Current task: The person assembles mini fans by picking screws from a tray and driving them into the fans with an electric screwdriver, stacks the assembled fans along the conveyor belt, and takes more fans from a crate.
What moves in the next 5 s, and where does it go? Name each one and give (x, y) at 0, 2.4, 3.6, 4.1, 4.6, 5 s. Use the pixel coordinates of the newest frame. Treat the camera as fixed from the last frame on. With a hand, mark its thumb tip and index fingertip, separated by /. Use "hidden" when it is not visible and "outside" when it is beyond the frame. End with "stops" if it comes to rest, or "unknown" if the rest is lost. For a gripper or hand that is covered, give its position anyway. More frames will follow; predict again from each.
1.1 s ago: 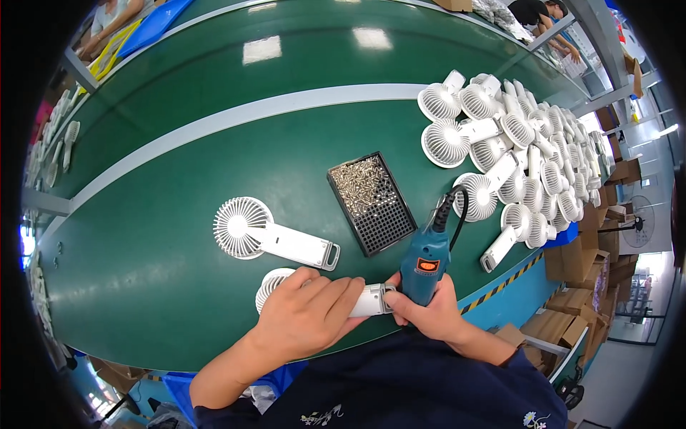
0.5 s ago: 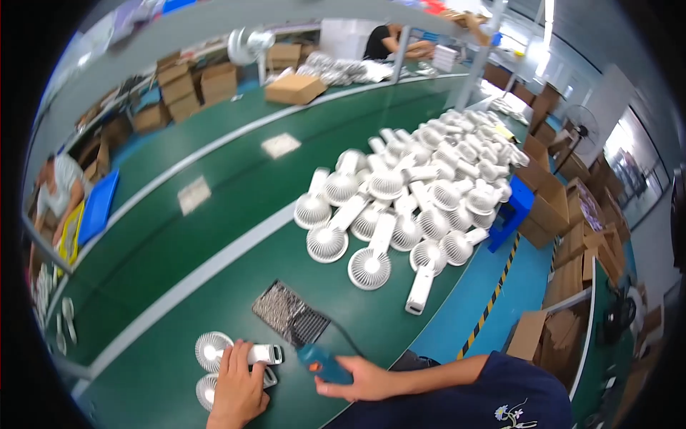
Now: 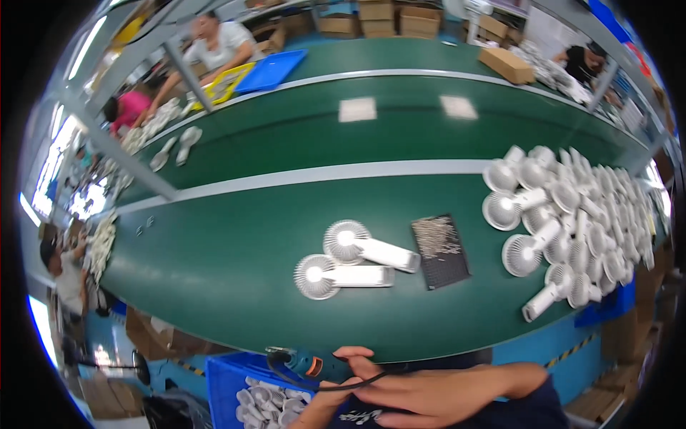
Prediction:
teal electric screwdriver: (319, 368) hidden (298, 292) (436, 359) (390, 389) (466, 391)
white mini fan: (367, 248) (637, 207) hidden hidden hidden hidden
white mini fan: (339, 277) (645, 217) hidden hidden hidden hidden
left hand: (366, 379)/(365, 350) (371, 267)/(369, 272) (314, 297)/(302, 308) (445, 377)/(413, 355) outside/(346, 409) (317, 419)/(307, 417)
right hand: outside/(374, 403) (633, 209)/(639, 217) (475, 379)/(479, 376) (450, 409)/(446, 360) (403, 404)/(369, 376) (560, 421)/(492, 418)

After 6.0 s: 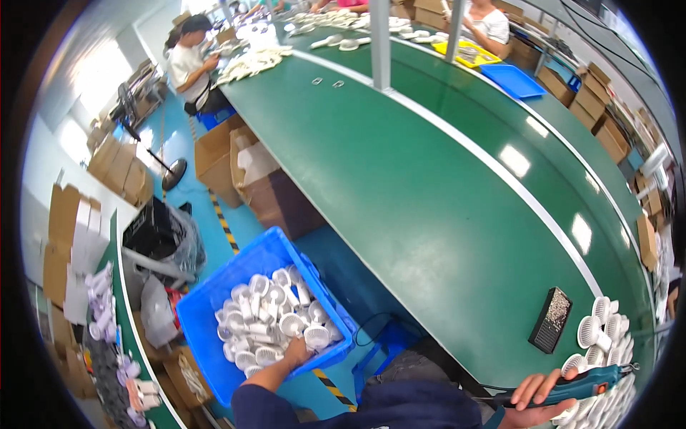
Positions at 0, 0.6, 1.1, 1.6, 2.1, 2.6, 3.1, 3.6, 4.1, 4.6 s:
teal electric screwdriver: (563, 388) (560, 349) (516, 359) (551, 355) (519, 332) (519, 332) (521, 335) (584, 406) (611, 352) (603, 331)
white mini fan: hidden hidden (278, 290) (450, 280) (505, 304) (508, 304) (507, 307) (523, 298) (523, 290) (519, 286)
white mini fan: hidden hidden hidden (412, 253) (479, 284) (484, 285) (478, 286) (489, 295) (496, 294) (498, 295)
left hand: (313, 351)/(303, 340) (311, 293)/(312, 294) (287, 301)/(281, 297) (434, 297)/(427, 277) (496, 319)/(486, 305) (499, 321)/(491, 306) (480, 308)/(475, 296) (473, 358)/(506, 335) (504, 343)/(529, 301) (502, 341)/(524, 302)
right hand: (572, 408)/(569, 369) (544, 365)/(529, 351) (514, 361)/(500, 350) (530, 355)/(534, 339) (494, 337)/(504, 330) (495, 336)/(504, 331) (501, 335)/(505, 333) (588, 424)/(599, 390) (608, 391)/(616, 329) (613, 350)/(610, 313)

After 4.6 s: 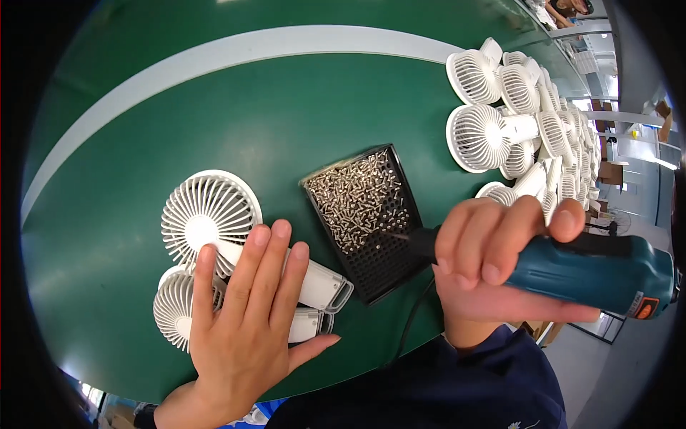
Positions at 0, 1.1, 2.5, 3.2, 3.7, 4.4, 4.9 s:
teal electric screwdriver: (557, 268) (531, 379) (550, 294) outside outside (572, 245) (572, 278)
white mini fan: (236, 317) (243, 336) hidden (247, 332) (252, 324) (242, 328) (234, 330)
left hand: (325, 334)/(289, 250) (339, 337)/(285, 257) unknown
right hand: (594, 326)/(573, 209) (570, 424)/(575, 377) (581, 355)/(560, 251) outside/(512, 419) outside/(479, 422) (590, 299)/(565, 192) (591, 330)/(594, 227)

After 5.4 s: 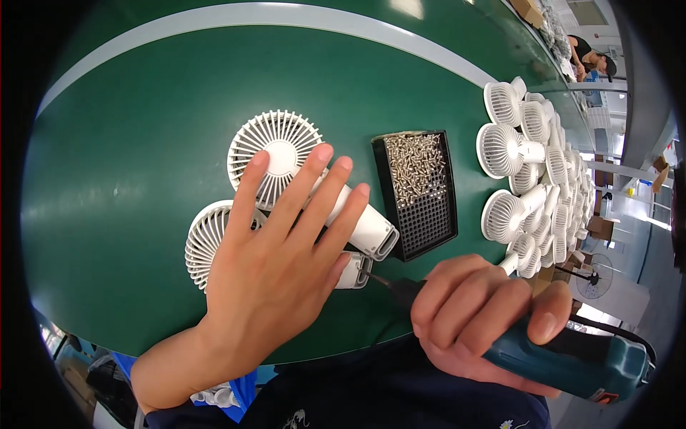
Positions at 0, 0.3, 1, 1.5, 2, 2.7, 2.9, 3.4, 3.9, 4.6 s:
teal electric screwdriver: (531, 345) (511, 357) (569, 242) (568, 234) (569, 233) (565, 323) (560, 317) (545, 349) (525, 376) (512, 380)
white mini fan: (270, 261) (256, 266) (285, 249) (292, 246) (300, 244) (289, 274) (294, 270) (325, 282) (284, 285) (305, 288)
right hand: (540, 373)/(549, 324) (503, 377)/(510, 329) (589, 297)/(579, 199) (585, 287)/(573, 194) (588, 282)/(573, 193) (603, 340)/(595, 301) (601, 337)/(588, 296) (552, 376)/(516, 336) (516, 391)/(515, 360) (512, 386)/(476, 364)

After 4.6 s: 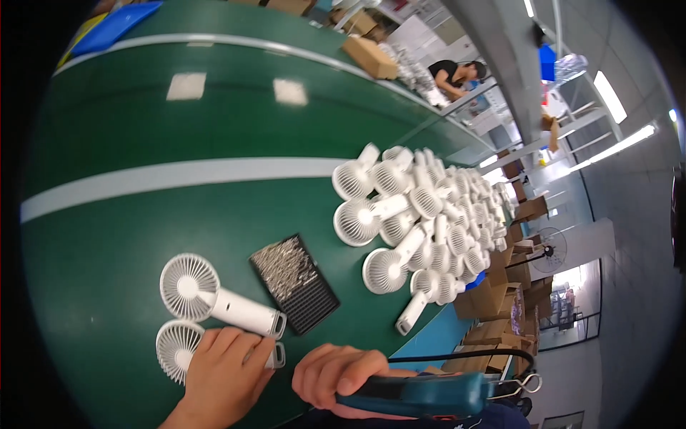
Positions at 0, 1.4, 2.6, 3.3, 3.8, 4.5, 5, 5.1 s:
teal electric screwdriver: (397, 394) (418, 397) (220, 356) (140, 411) (111, 394) hidden hidden hidden
white mini fan: (219, 302) (219, 302) (219, 302) (225, 285) (175, 329) (476, 185) (475, 200) (471, 200)
white mini fan: (212, 353) (213, 359) (248, 384) (248, 384) (224, 401) (514, 258) hidden hidden
left hand: (273, 372)/(272, 347) (282, 361)/(280, 357) outside/(252, 378) (196, 418)/(191, 414) (167, 404)/(171, 411) (130, 395)/(141, 390) (119, 384)/(127, 374) (117, 383)/(125, 375)
right hand: (408, 399)/(345, 387) (441, 413)/(392, 386) (264, 404)/(207, 349) (218, 318)/(219, 299) (198, 394)/(176, 343) (454, 223)/(470, 202) (467, 208)/(473, 206) (463, 207)/(470, 204)

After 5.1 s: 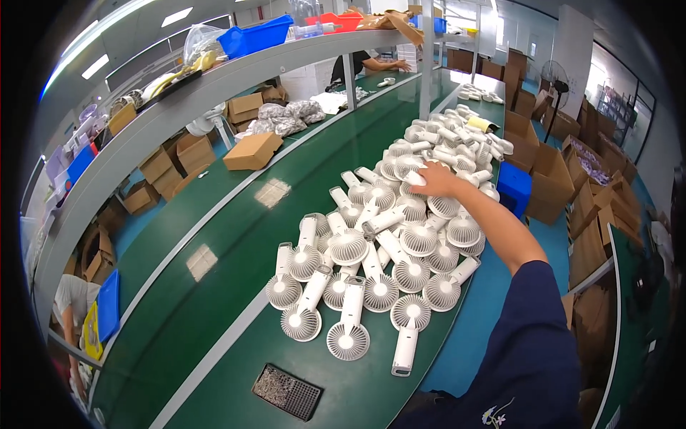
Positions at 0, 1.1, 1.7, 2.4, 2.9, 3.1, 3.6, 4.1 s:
teal electric screwdriver: hidden outside outside outside outside outside outside (369, 403)
right hand: (412, 190)/(421, 176) (453, 422)/(413, 422) outside outside outside outside outside (385, 406)/(340, 363)

